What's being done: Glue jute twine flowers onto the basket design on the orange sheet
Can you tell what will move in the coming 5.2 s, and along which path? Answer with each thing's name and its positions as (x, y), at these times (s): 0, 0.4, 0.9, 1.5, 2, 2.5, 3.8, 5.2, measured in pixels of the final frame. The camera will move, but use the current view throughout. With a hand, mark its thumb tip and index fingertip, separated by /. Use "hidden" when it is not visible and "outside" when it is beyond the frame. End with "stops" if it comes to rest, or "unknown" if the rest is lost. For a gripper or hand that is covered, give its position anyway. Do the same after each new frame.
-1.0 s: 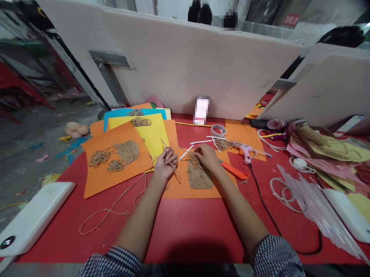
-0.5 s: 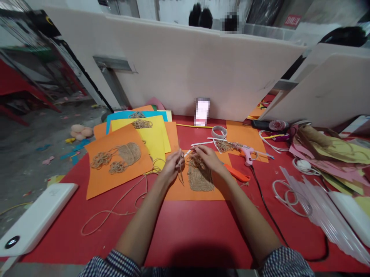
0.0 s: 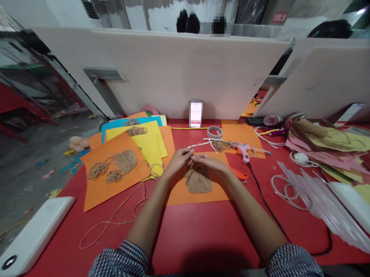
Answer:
short jute twine piece: (190, 164) (191, 160) (193, 159) (195, 158) (197, 158) (197, 157) (199, 157) (195, 155)
left hand: (195, 150)/(192, 159) (195, 151)/(190, 160) (197, 150)/(194, 158) (196, 151)/(194, 159) (198, 157)/(198, 157) (196, 158)/(199, 159) (194, 154)/(194, 157) (199, 150)/(195, 158)
right hand: (191, 156)/(190, 163) (193, 162)/(198, 166) (192, 163)/(200, 167) (197, 155)/(199, 162) (200, 156)/(199, 162) (198, 156)/(201, 161) (200, 146)/(198, 151) (197, 153)/(198, 158)

